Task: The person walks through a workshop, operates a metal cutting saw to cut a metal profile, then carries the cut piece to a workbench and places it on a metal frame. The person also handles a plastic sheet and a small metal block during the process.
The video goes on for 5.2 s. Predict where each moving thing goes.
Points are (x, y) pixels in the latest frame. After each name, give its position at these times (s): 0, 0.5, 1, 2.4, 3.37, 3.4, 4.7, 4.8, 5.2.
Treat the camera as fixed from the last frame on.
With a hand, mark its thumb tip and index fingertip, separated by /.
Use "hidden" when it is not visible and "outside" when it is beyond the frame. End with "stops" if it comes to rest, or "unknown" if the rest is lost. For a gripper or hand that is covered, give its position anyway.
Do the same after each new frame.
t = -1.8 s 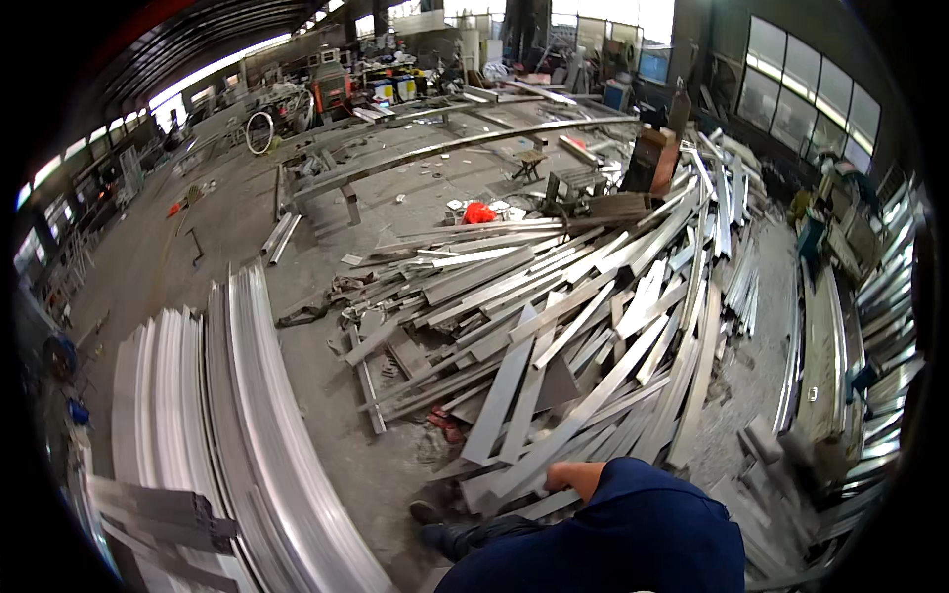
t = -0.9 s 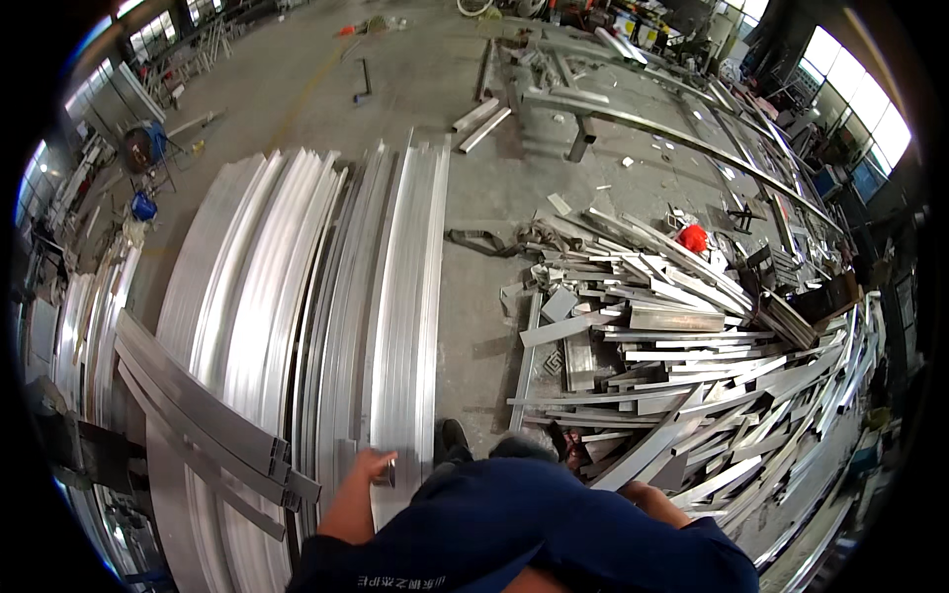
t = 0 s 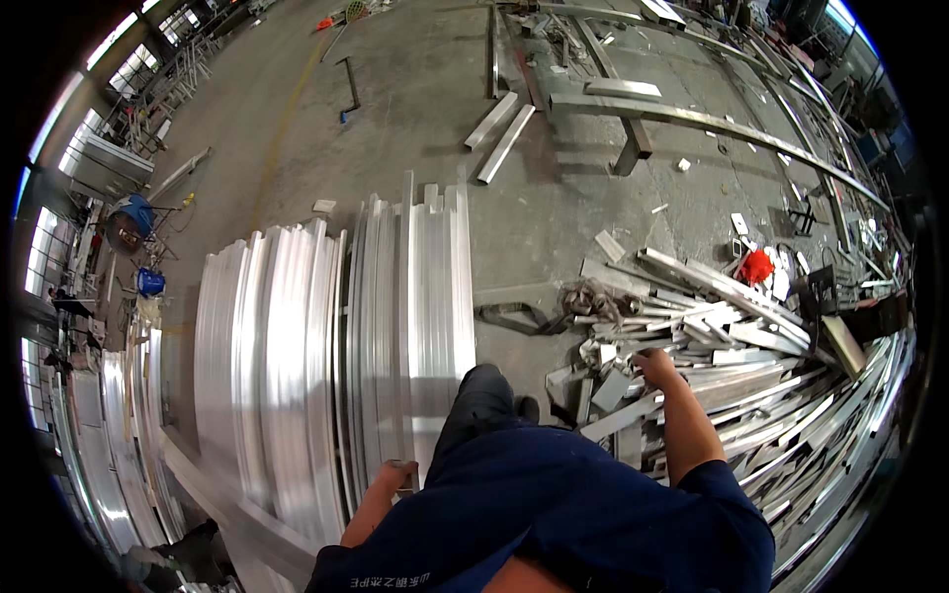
small metal block: (406, 480) (395, 295) (378, 190) (368, 53) outside outside outside outside outside
left hand: (415, 465)/(409, 472) (410, 280)/(401, 291) (391, 183)/(377, 188) (375, 49)/(370, 56) outside outside outside outside outside
right hand: (634, 364)/(639, 363) (639, 301)/(643, 301) (592, 198)/(593, 204) (503, 50)/(506, 54) (489, 6)/(491, 10) (488, 6)/(490, 10) outside outside outside

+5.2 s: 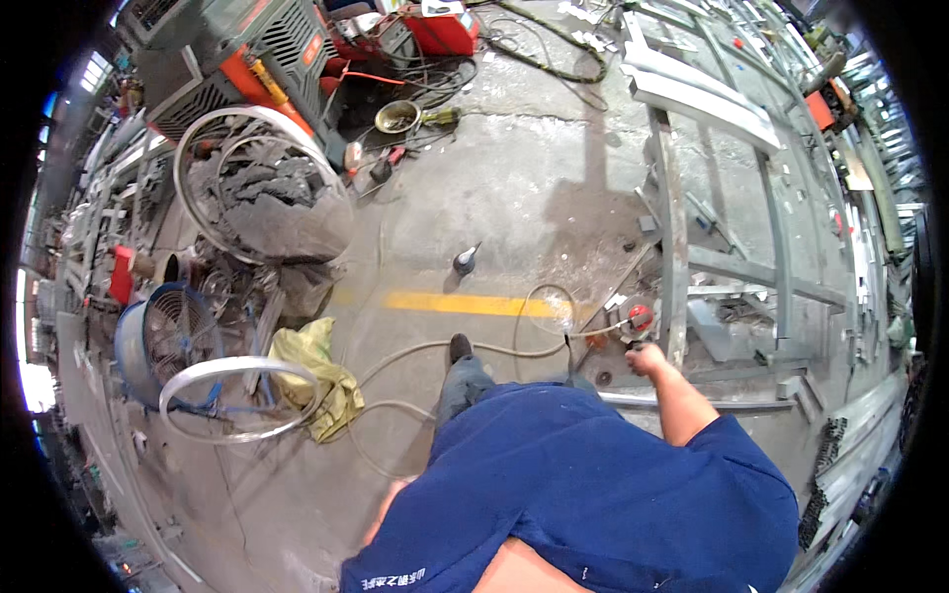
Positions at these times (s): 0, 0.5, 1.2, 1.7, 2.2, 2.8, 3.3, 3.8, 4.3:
small metal block: (429, 449) (348, 269) (399, 180) (426, 72) (463, 36) (490, 11) outside outside outside
left hand: (422, 482)/(406, 482) (356, 258)/(344, 257) (411, 172)/(391, 180) (438, 68)/(426, 73) (471, 32)/(455, 37) (498, 9)/(487, 13) outside outside outside
right hand: (617, 359)/(619, 359) (587, 321)/(590, 324) (614, 177)/(616, 183) (602, 140)/(605, 146) (607, 111)/(609, 112) (615, 54)/(619, 59) (614, 38)/(614, 43) (618, 15)/(619, 19) outside/(604, 1)

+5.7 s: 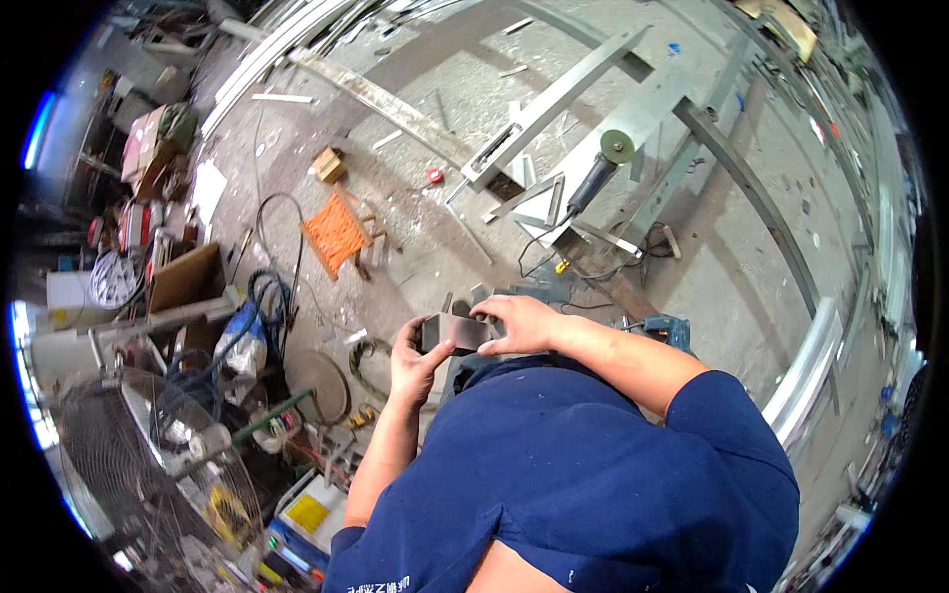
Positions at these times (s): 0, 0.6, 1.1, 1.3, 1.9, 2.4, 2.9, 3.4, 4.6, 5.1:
small metal block: (457, 332) (380, 286) (483, 347) (555, 384) (700, 388) (760, 399) (807, 402) (835, 374) (832, 390) (820, 425)
left hand: (450, 344)/(430, 319) (366, 263)/(386, 263) (513, 321)/(513, 322) (573, 367)/(565, 360) (712, 389)/(706, 375) (769, 398)/(765, 386) (814, 402)/(813, 387) (837, 380)/(835, 370) (833, 394)/(830, 394) (826, 423)/(820, 418)
right hand: (486, 349)/(480, 312) (588, 433)/(599, 441) (613, 462)/(614, 461) (621, 495)/(620, 496) (578, 519)/(579, 515) (644, 507)/(639, 505) (720, 502)/(714, 500) (697, 507)/(692, 503) (770, 442)/(758, 446) (817, 425)/(810, 437)

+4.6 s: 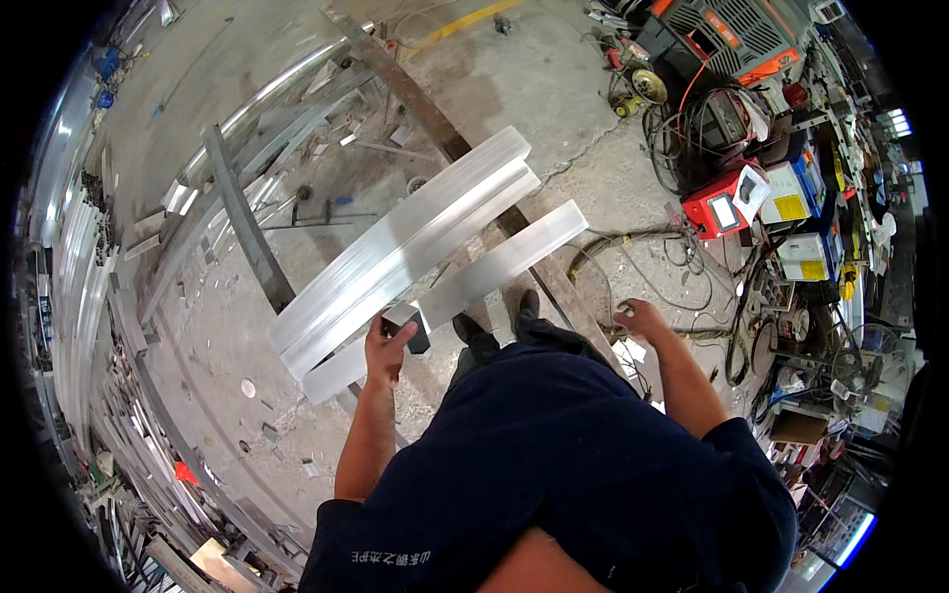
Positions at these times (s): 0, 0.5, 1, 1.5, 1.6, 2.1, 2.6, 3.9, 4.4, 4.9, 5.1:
small metal block: (406, 328) (466, 277) (500, 244) (554, 225) (548, 235) (534, 243) (574, 195) (568, 222) (554, 209) stops
rectangular aluminium tube: (457, 294) (457, 294) (457, 294) (480, 286) (478, 281) (478, 281) (478, 281) (478, 281) (478, 281) (472, 270) (477, 271)
rectangular aluminium tube: (412, 268) (412, 268) (412, 268) (412, 268) (435, 239) (453, 235) (465, 218) (468, 214) (471, 213) (465, 223) (467, 224)
rectangular aluminium tube: (396, 237) (396, 237) (396, 237) (396, 237) (396, 237) (426, 198) (424, 200) (458, 183) (455, 182) (449, 195) (444, 204)
left hand: (412, 325)/(399, 309) (452, 278)/(444, 275) (470, 279)/(451, 282) (484, 239)/(476, 220) (499, 217)/(494, 197) (529, 191)/(521, 179) (537, 172)/(522, 166) (522, 171)/(525, 169) (479, 142)/(458, 127) (467, 176)/(447, 177) (466, 184)/(443, 174)
right hand: (615, 318)/(620, 308) (498, 298)/(495, 258) (517, 254)/(521, 249) (558, 237)/(567, 239) (552, 246)/(563, 246) (541, 252)/(547, 253) (568, 206)/(577, 211) (568, 223)/(587, 230) (551, 211)/(568, 217) (547, 209)/(566, 210) (548, 208)/(567, 209)

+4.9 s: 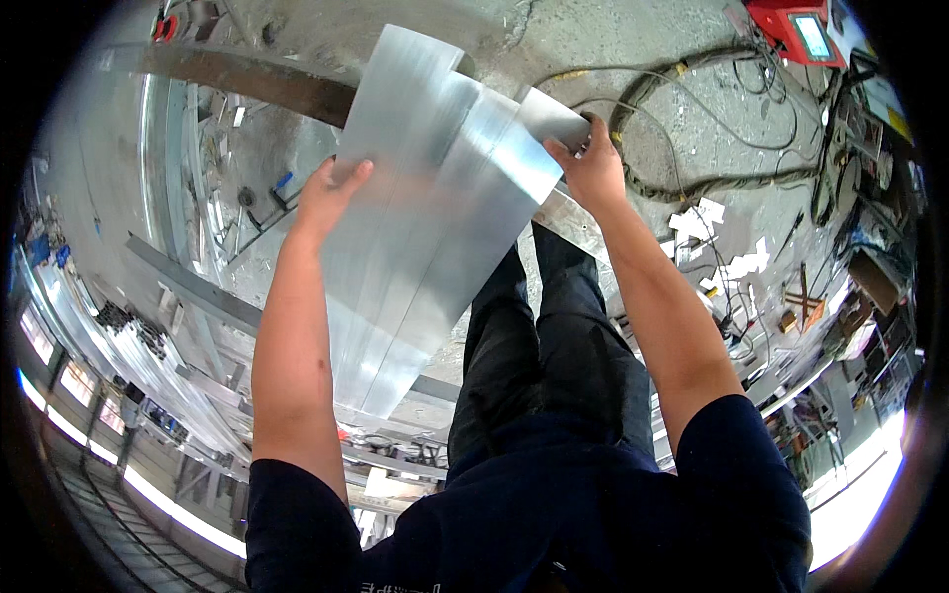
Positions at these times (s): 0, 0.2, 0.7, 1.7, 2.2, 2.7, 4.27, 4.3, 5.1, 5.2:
rectangular aluminium tube: (467, 252) (474, 249) (463, 256) (420, 329) (408, 360) (403, 369) (377, 400) (378, 399) stops
rectangular aluminium tube: (417, 230) (421, 229) (405, 252) (391, 302) (385, 323) (384, 328) (366, 356) (367, 356) stops
rectangular aluminium tube: (368, 200) (374, 204) (356, 234) (356, 288) (350, 302) (348, 306) (351, 276) stops
left hand: (371, 166)/(351, 160) (382, 169)/(344, 152) (410, 274)/(359, 255) (481, 405)/(483, 400) (387, 392)/(411, 385) (382, 398)/(398, 391) (343, 391)/(342, 388) (343, 391)/(343, 388) (350, 390)/(354, 384) (350, 390)/(355, 384)
right hand: (549, 144)/(588, 120) (550, 142)/(587, 117) (560, 151)/(593, 96) (402, 239)/(387, 198) (325, 343)/(302, 317) (323, 342)/(310, 315) stops

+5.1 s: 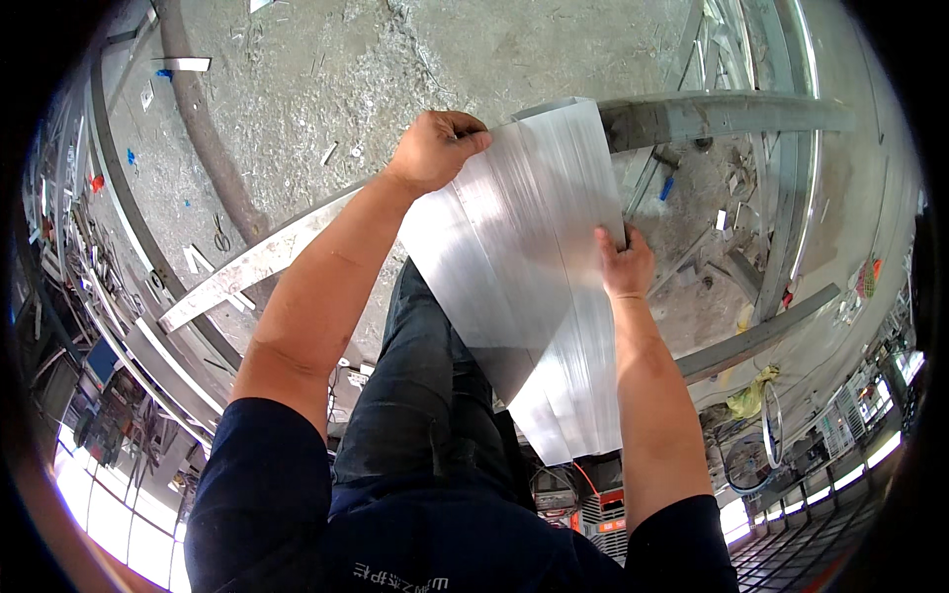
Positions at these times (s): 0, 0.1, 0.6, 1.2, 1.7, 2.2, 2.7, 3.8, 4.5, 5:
left hand: (487, 140)/(480, 138) (486, 140)/(479, 138) (486, 139)/(479, 138) (488, 141)/(481, 136) (488, 141)/(481, 137) (492, 168)/(474, 127) (493, 164)/(479, 131) (489, 152)/(475, 132) (485, 137)/(479, 131) (493, 149)/(474, 118)

